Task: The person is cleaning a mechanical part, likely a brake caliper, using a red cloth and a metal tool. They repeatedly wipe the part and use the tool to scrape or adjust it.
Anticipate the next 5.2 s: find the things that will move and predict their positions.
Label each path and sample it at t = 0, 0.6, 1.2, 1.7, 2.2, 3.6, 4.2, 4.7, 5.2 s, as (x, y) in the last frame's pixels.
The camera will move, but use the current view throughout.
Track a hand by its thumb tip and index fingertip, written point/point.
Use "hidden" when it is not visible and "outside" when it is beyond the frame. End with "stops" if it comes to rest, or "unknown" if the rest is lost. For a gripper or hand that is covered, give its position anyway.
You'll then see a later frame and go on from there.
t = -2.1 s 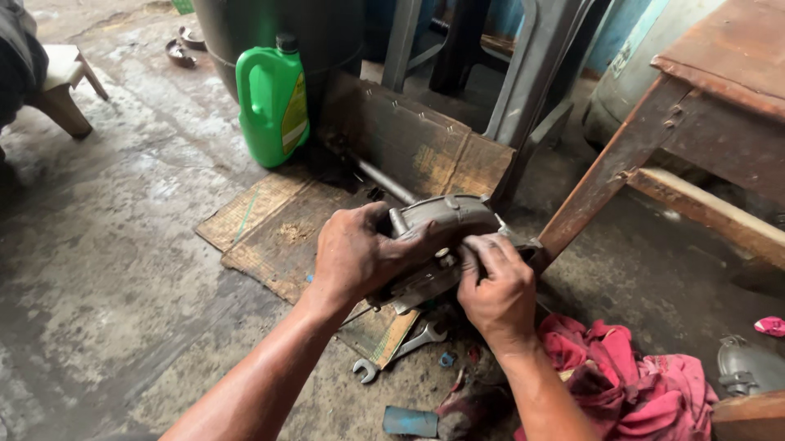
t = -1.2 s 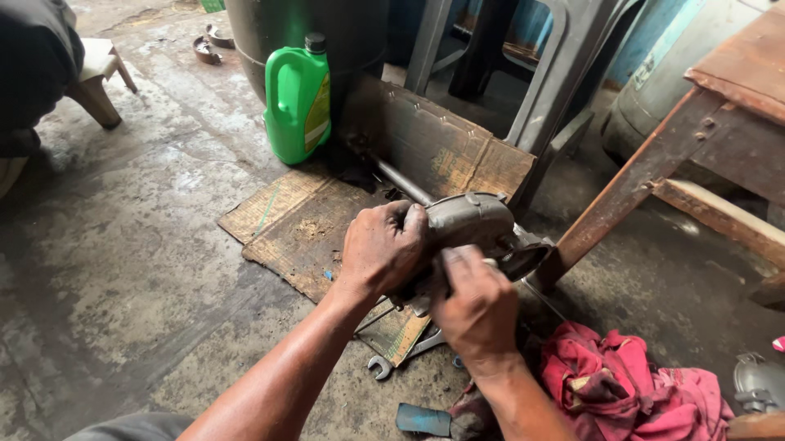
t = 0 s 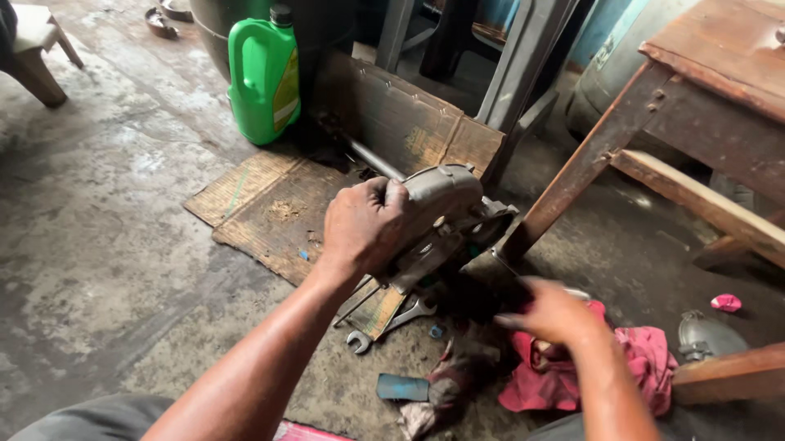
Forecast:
grey metal engine casing: (439, 223) (418, 240) (444, 204) (426, 204) (441, 220) stops
red cloth: (583, 367) (439, 198) (457, 290) (476, 226) (478, 266) (490, 297) (522, 299) (490, 292) (490, 292)
flat metal scraper blade: hidden hidden hidden (460, 340) (460, 340) (460, 340) (450, 330) (500, 224) (510, 219)
left hand: (401, 182)/(398, 193) (414, 181)/(406, 196) (406, 171)/(402, 183) (414, 180)/(409, 193) (423, 197)/(412, 206) (427, 188)/(416, 194) stops
right hand: (504, 320)/(511, 294) (456, 171)/(458, 167) (393, 315)/(396, 300) (453, 237)/(449, 217) (491, 214)/(498, 202) (498, 248)/(496, 224) (466, 333)/(460, 318) (508, 225)/(503, 203) (515, 224)/(512, 214)

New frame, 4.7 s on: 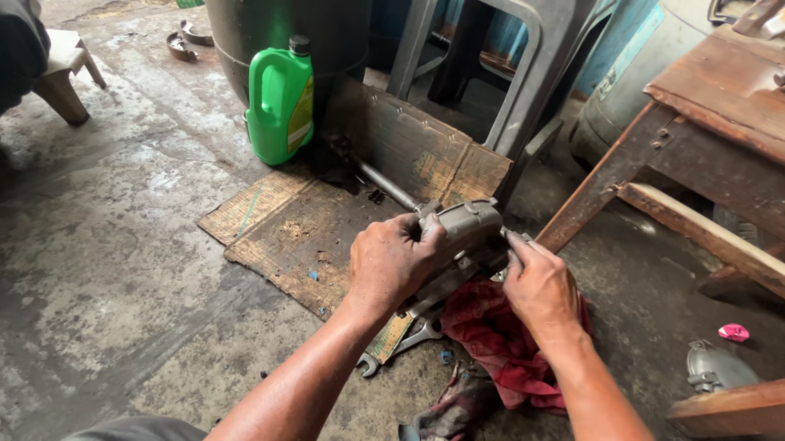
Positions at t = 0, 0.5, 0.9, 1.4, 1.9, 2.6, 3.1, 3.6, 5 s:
flat metal scraper blade: (513, 255) (524, 250) (511, 229) (512, 224) (512, 236) (513, 251) (513, 252) (499, 266) (474, 280)
right hand: (518, 252)/(513, 231) (524, 252)/(522, 242) (534, 241)/(512, 231) (527, 231)/(512, 222) (519, 236)/(507, 231) (510, 248)/(508, 235) (501, 257)/(499, 244) (500, 254)/(503, 244) (468, 279)/(467, 260)

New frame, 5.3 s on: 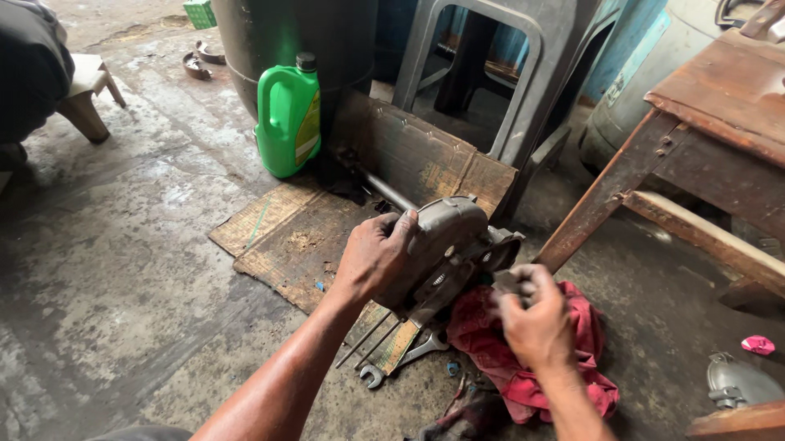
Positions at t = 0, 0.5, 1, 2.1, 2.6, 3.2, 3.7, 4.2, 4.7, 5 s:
grey metal engine casing: (442, 255) (449, 262) (455, 268) (458, 277) (458, 277) (461, 272) (465, 277) (463, 271) (458, 277) (463, 271)
flat metal scraper blade: (509, 283) (518, 333) (477, 262) (471, 311) (456, 307) (449, 303) (436, 321) (448, 303) (435, 310) (420, 308)
left hand: (416, 213)/(409, 229) (429, 224)/(431, 237) (428, 237)/(420, 263) (414, 255)/(440, 260) (414, 264)/(434, 264) (420, 266)/(423, 278) (408, 251)/(442, 265) (399, 243)/(425, 255) (398, 249)/(422, 262) (402, 250)/(424, 258)
right hand: (505, 288)/(507, 274) (513, 351)/(525, 329) (491, 248)/(488, 227) (467, 305)/(470, 281) (454, 296)/(454, 277) (446, 288)/(450, 272) (440, 312)/(445, 294) (454, 312)/(455, 295) (437, 307)/(438, 289) (433, 308)/(431, 283)

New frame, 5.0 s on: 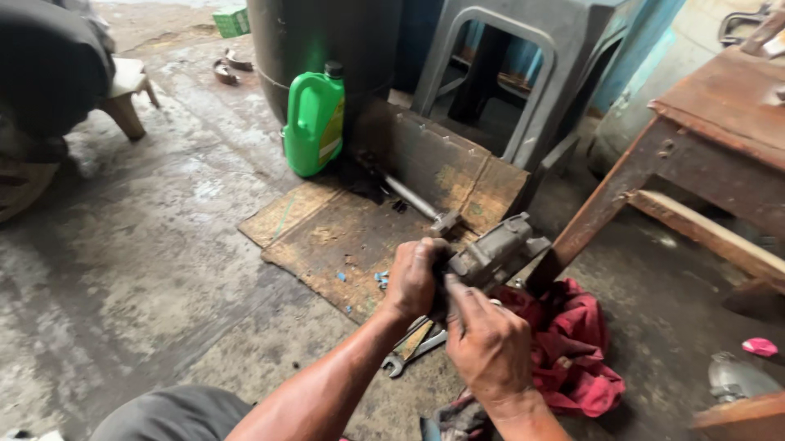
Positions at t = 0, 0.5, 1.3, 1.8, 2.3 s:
grey metal engine casing: (481, 263) (483, 270) (422, 239) (437, 257) (436, 270)
flat metal scraper blade: (444, 292) (538, 310) (534, 328) (484, 311) (502, 317)
left hand: (426, 242)/(445, 252) (462, 243)/(454, 261) (431, 239)/(415, 239) (469, 239)/(456, 235) (431, 213)/(426, 210)
right hand: (456, 292)/(455, 270) (524, 315)/(527, 300) (533, 329)/(531, 319) (444, 323)/(470, 282) (484, 321)/(486, 296)

